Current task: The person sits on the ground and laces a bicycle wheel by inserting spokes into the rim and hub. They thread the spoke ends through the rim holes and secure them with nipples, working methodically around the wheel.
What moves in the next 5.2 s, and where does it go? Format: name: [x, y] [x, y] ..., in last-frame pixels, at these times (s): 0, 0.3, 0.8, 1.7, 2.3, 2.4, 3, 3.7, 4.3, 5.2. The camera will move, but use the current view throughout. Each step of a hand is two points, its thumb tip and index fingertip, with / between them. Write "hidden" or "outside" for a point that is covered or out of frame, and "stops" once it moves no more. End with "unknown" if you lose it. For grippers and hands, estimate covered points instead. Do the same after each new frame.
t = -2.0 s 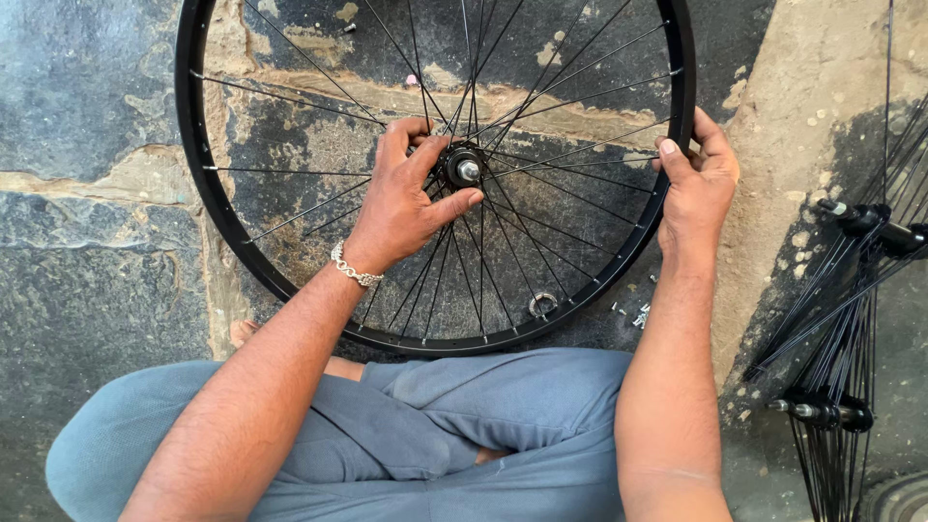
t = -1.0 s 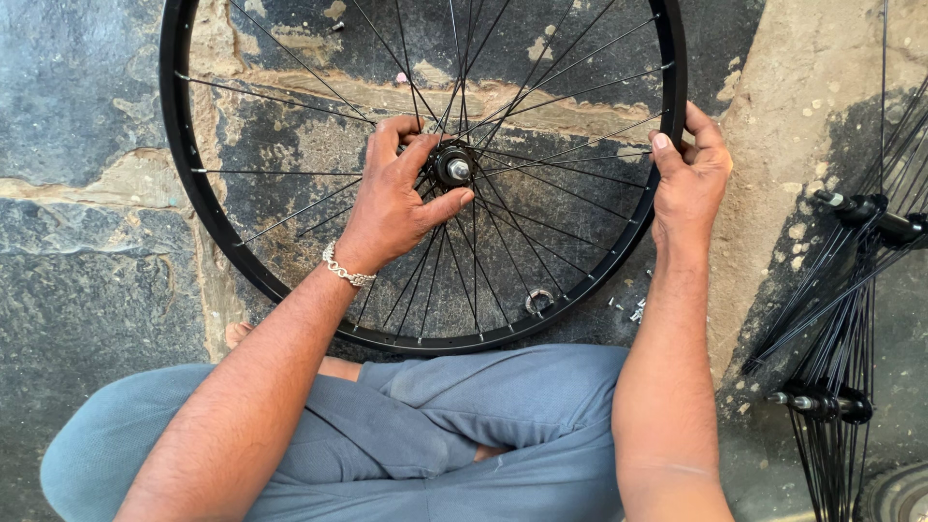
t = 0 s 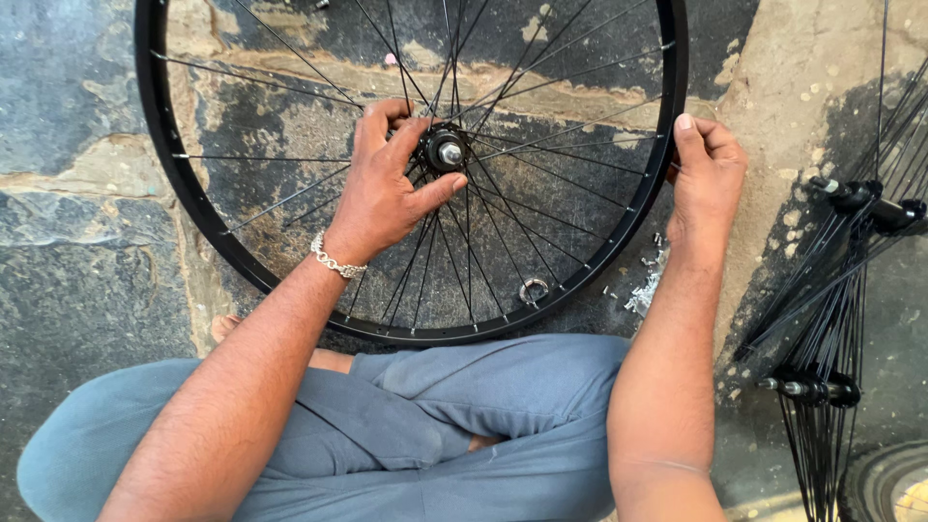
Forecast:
right hand: [686, 119]/[675, 127] [666, 139]/[661, 157] [643, 161]/[662, 165] [643, 158]/[669, 152] [659, 125]/[671, 105] [661, 125]/[670, 108] [664, 127]/[672, 114] stops

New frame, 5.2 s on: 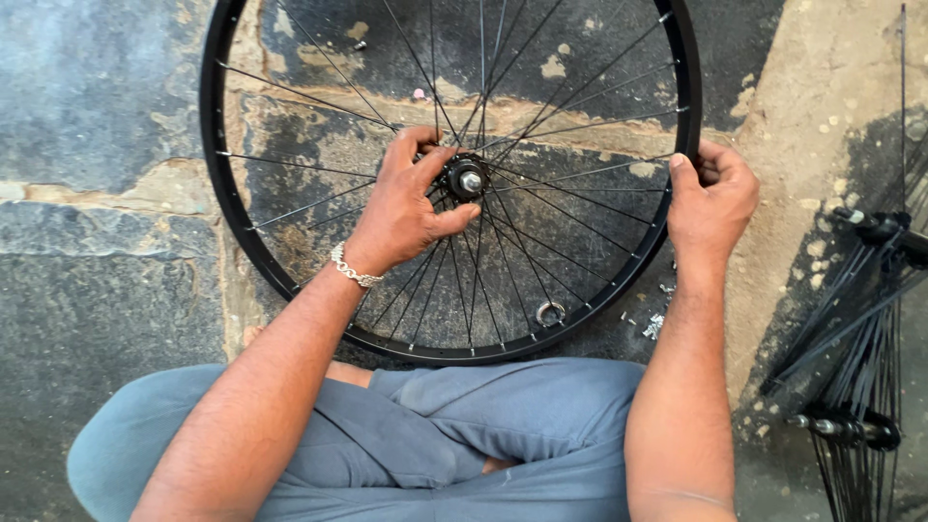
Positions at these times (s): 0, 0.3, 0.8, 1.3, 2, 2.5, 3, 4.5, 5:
right hand: [680, 156]/[690, 145] [680, 157]/[691, 145] [679, 159]/[690, 150] [680, 158]/[690, 149] [679, 160]/[689, 149] [679, 159]/[689, 150] [678, 163]/[690, 147] [675, 160]/[689, 136] [662, 165]/[707, 126]

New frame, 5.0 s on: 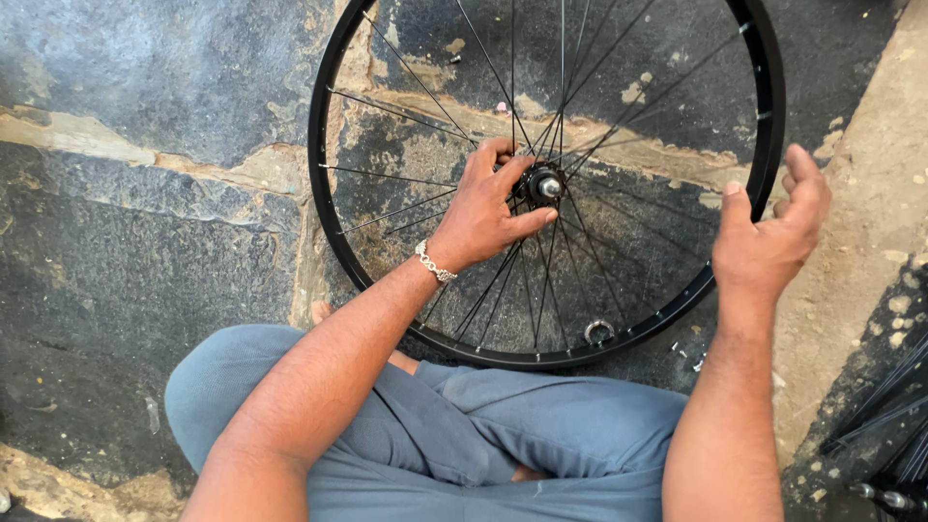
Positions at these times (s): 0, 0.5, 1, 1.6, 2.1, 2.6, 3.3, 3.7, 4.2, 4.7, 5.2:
black spoked bicycle wheel: [545, 167] [540, 165] [530, 172] [532, 166] [528, 180] [536, 173] [535, 179] [520, 198] [511, 208] [519, 199] [515, 209]
left hand: [551, 219]/[529, 159] [560, 209]/[514, 166] [542, 195]/[516, 175] [528, 191]/[521, 179] [523, 177]/[517, 188] [513, 170]/[511, 188] [505, 206]/[490, 198] [510, 219]/[484, 225] [489, 222]/[484, 237] [466, 240]/[467, 256] [463, 292]/[473, 292]
right hand: [737, 196]/[791, 161] [636, 240]/[672, 199] [529, 355]/[553, 319] [517, 342]/[549, 310] [427, 411]/[423, 371] [456, 398]/[432, 366] [495, 401]/[503, 372] [487, 389]/[496, 356] [528, 361]/[520, 348] [567, 342]/[569, 326] [558, 321]/[601, 294]

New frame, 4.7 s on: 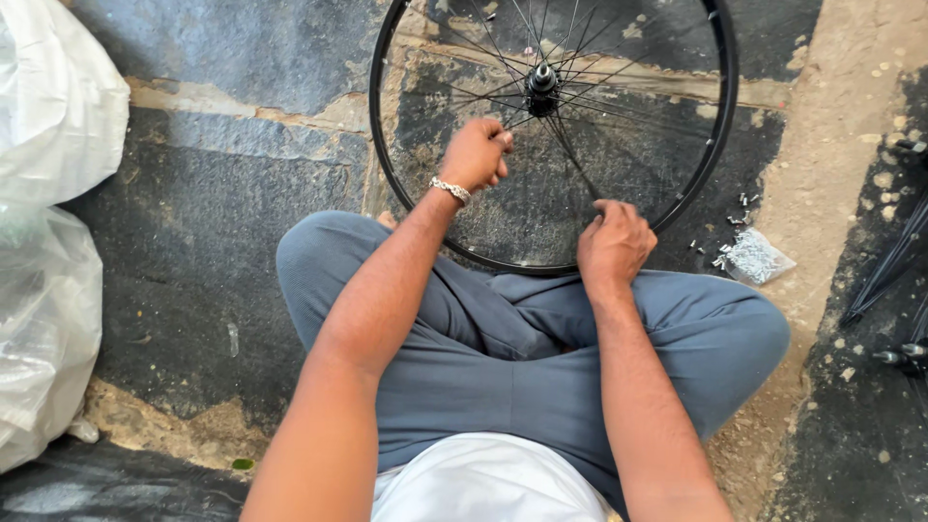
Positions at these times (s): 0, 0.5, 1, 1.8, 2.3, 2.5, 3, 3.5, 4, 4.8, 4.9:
left hand: [509, 135]/[510, 152] [509, 173]/[517, 178] [502, 174]/[509, 181] [510, 175]/[515, 180] [504, 172]/[512, 181] [507, 168]/[510, 175] [501, 157]/[505, 174] [507, 163]/[507, 175] [513, 168]/[509, 174] [517, 184]/[509, 161] [513, 167]/[512, 148]
right hand: [598, 218]/[598, 205] [588, 209]/[622, 177] [569, 182]/[579, 160] [560, 108]/[563, 105] [524, 172]/[519, 172] [513, 173]/[509, 171] [501, 175]/[503, 174] [502, 184]/[506, 183] [499, 194]/[493, 195] [514, 213]/[517, 201] [512, 215]/[513, 204]

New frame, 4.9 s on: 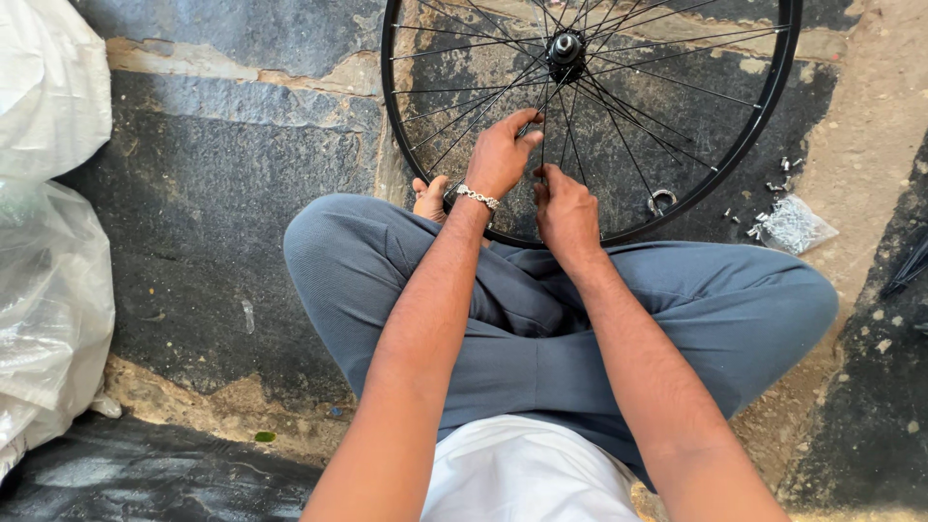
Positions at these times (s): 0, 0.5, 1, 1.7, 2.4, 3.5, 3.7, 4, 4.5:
black spoked bicycle wheel: [586, 61] [585, 62] [584, 87] [583, 106] [582, 118] [582, 124] [583, 120] [583, 121] [585, 106]
left hand: [541, 132]/[540, 110] [505, 137]/[516, 129] [515, 155]/[511, 155] [522, 156]/[517, 157] stops
right hand: [540, 184]/[541, 173] [534, 199]/[537, 182] [520, 194]/[525, 187] [517, 189]/[521, 186] [520, 190]/[524, 189] stops

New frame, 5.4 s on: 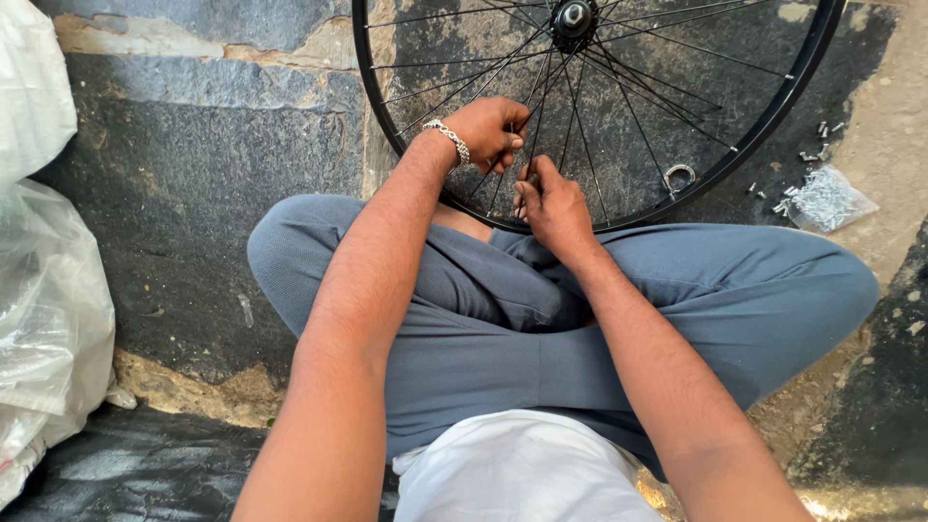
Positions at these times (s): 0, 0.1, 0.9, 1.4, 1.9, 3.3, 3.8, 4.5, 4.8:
black spoked bicycle wheel: [592, 43] [591, 41] [585, 39] [590, 38] [591, 38] [592, 25] [584, 21] stops
left hand: [523, 139]/[513, 145] [523, 138]/[513, 144] [522, 139]/[513, 145] [523, 136]/[511, 143] [506, 156]/[494, 165] [486, 223]/[482, 202] [496, 207]/[485, 199] [478, 197]/[473, 181] [486, 188]/[484, 176]
right hand: [518, 181]/[525, 182] [520, 182]/[526, 181] [521, 182]/[526, 179] [520, 181]/[523, 180] [519, 183]/[519, 177] [495, 215]/[499, 191] [498, 200]/[506, 195] [513, 198]/[515, 185] [528, 190]/[523, 182]

